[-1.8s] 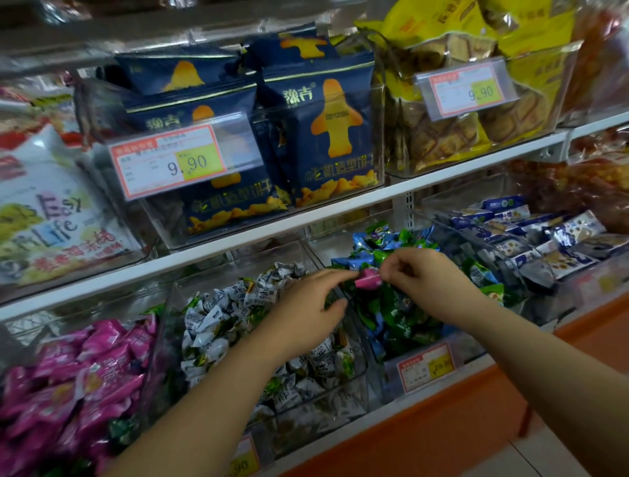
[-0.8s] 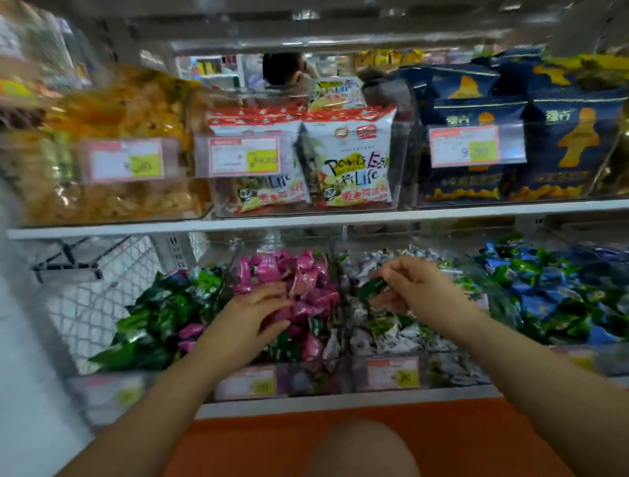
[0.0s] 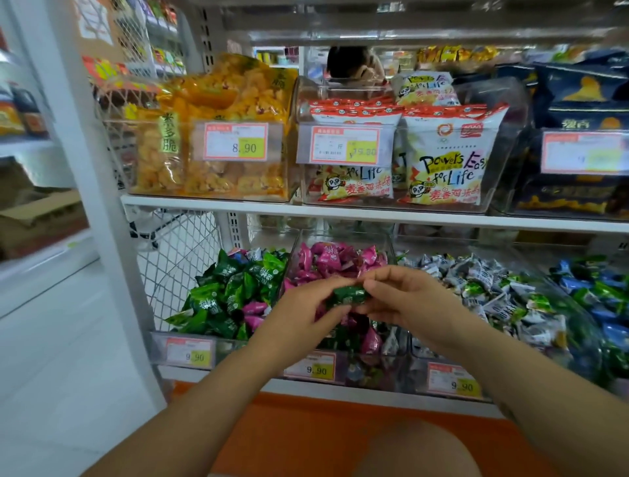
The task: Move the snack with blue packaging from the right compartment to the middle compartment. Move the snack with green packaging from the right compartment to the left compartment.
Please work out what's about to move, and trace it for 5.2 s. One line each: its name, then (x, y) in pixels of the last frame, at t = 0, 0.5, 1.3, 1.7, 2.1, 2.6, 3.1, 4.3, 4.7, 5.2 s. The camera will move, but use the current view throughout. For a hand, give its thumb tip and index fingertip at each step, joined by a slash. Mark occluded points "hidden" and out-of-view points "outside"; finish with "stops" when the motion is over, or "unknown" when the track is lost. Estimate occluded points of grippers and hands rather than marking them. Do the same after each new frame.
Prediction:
left hand: (353, 305)/(365, 272) (264, 304)/(266, 284) (607, 305)/(611, 304) outside outside (590, 303)/(579, 292) outside (591, 286)/(592, 287) (612, 367)/(608, 336) outside
right hand: (365, 283)/(356, 286) (383, 301)/(375, 302) outside outside outside outside outside outside outside outside

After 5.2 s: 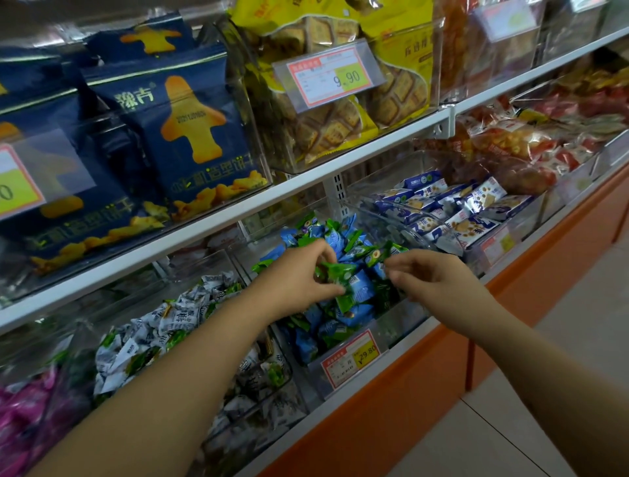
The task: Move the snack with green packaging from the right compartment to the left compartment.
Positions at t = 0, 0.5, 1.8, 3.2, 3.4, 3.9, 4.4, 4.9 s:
bright green snack packet: (339, 272) (434, 246) (435, 244) (336, 258) (224, 304) outside outside hidden
dark green snack packet: hidden hidden (364, 269) (324, 288) (215, 336) outside hidden hidden
dark green snack packet: hidden hidden hidden (272, 293) (164, 343) outside outside hidden
left hand: (350, 289)/(339, 268) (375, 284)/(384, 253) (368, 273)/(367, 261) (262, 287)/(251, 293) (157, 339)/(142, 348) outside outside outside
right hand: (389, 268)/(381, 261) (425, 250)/(425, 253) (419, 253)/(414, 259) (323, 269)/(342, 287) (221, 311)/(261, 320) outside outside outside

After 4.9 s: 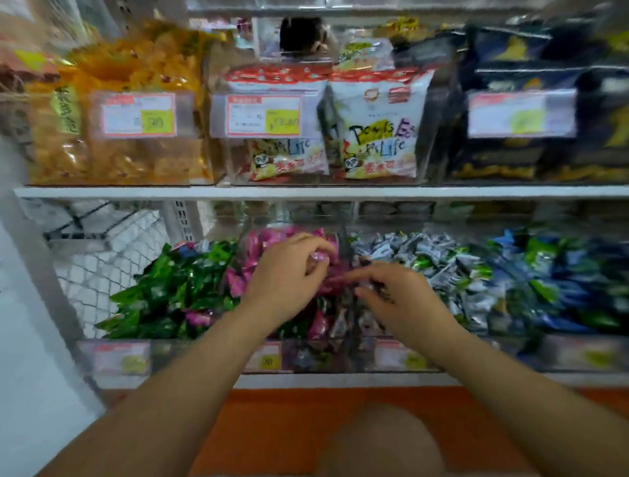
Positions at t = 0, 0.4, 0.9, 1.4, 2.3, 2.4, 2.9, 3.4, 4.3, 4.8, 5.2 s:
dark green snack packet: hidden hidden hidden hidden hidden hidden outside outside outside outside (597, 293)
dark green snack packet: hidden hidden hidden hidden hidden hidden hidden hidden outside outside (536, 263)
left hand: (329, 255)/(337, 248) (539, 279)/(548, 279) outside (578, 268)/(581, 258) (591, 309)/(600, 287) (587, 306)/(595, 285) (613, 331)/outside outside outside outside (538, 266)/(548, 247)
right hand: (353, 285)/(337, 271) (610, 306)/(593, 294) outside outside outside outside outside outside outside outside (612, 277)/(597, 266)

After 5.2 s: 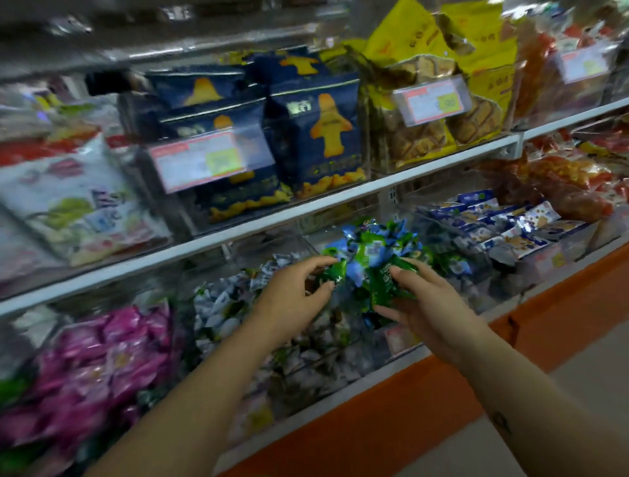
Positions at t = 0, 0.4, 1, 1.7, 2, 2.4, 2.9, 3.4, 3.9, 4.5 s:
dark green snack packet: (385, 282) (150, 339) outside hidden hidden hidden hidden hidden hidden hidden
dark green snack packet: (334, 272) (89, 345) outside hidden hidden hidden hidden hidden hidden hidden
dark green snack packet: hidden hidden hidden hidden hidden hidden hidden (461, 265) (495, 272) (478, 273)
left hand: (334, 276)/(341, 253) (95, 352)/(89, 333) outside (222, 299)/(233, 290) (363, 275)/(371, 270) (427, 264)/(439, 263) (449, 306)/(450, 302) (453, 248)/(457, 248) (435, 276)/(432, 305) (411, 266)/(410, 278)
right hand: (388, 266)/(381, 257) (142, 333)/(141, 322) outside (252, 334)/(239, 331) (414, 302)/(401, 299) (496, 281)/(475, 277) (497, 283)/(474, 278) (476, 276)/(472, 245) (484, 278)/(492, 263) (468, 277)/(474, 263)

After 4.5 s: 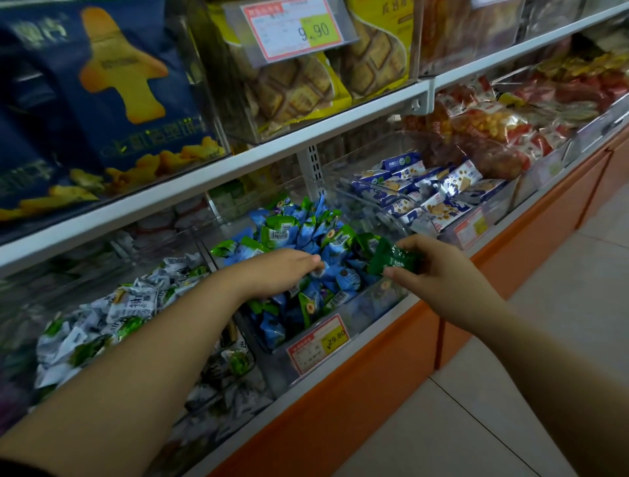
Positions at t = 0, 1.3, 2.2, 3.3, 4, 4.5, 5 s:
dark green snack packet: (393, 259) (367, 254) (368, 252) (141, 362) outside hidden hidden
dark green snack packet: hidden hidden (305, 325) (54, 389) outside hidden hidden
left hand: (321, 257)/(326, 269) (336, 286)/(325, 309) (347, 311)/(344, 310) (89, 377)/(89, 363) outside outside outside
right hand: (382, 265)/(388, 246) (357, 260)/(372, 244) (358, 258)/(372, 242) (119, 382)/(153, 325) outside outside outside

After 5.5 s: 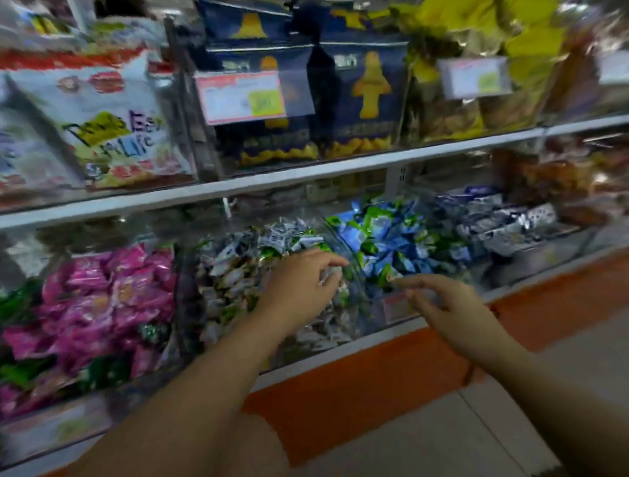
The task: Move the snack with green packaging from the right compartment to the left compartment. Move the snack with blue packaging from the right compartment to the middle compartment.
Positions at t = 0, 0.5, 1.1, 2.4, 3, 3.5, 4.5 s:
left hand: (341, 265)/(351, 258) (352, 237)/(356, 235) (352, 230)/(358, 233) (358, 237)/(363, 235) (468, 242)/(473, 236) (415, 255)/(418, 249) (464, 242)/(466, 239)
right hand: (404, 288)/(389, 279) (396, 268)/(388, 282) (387, 261)/(371, 259) (430, 247)/(413, 246) (505, 249)/(485, 239) (496, 253)/(480, 243) (505, 236)/(493, 226)

